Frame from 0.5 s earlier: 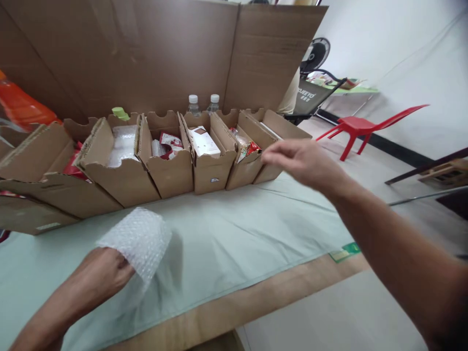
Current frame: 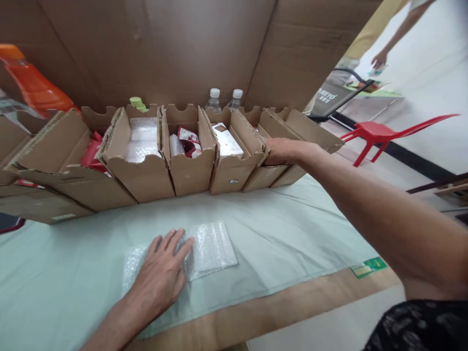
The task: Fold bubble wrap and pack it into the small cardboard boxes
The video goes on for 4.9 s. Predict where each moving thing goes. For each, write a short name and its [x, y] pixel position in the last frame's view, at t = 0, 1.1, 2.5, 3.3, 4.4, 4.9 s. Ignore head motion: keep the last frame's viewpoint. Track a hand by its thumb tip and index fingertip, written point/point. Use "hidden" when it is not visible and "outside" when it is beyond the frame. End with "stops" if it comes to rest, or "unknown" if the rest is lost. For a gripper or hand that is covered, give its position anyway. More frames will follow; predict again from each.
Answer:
clear bubble wrap sheet: [184, 255] [192, 249] stops
small bubble wrap piece: [175, 146] [175, 146] hidden [175, 259] [181, 261] [178, 261]
left hand: [173, 266]/[191, 241] [162, 263]/[175, 229] [170, 260]/[179, 242] [162, 271]/[150, 245] [173, 261]/[175, 243] [171, 262]/[173, 242]

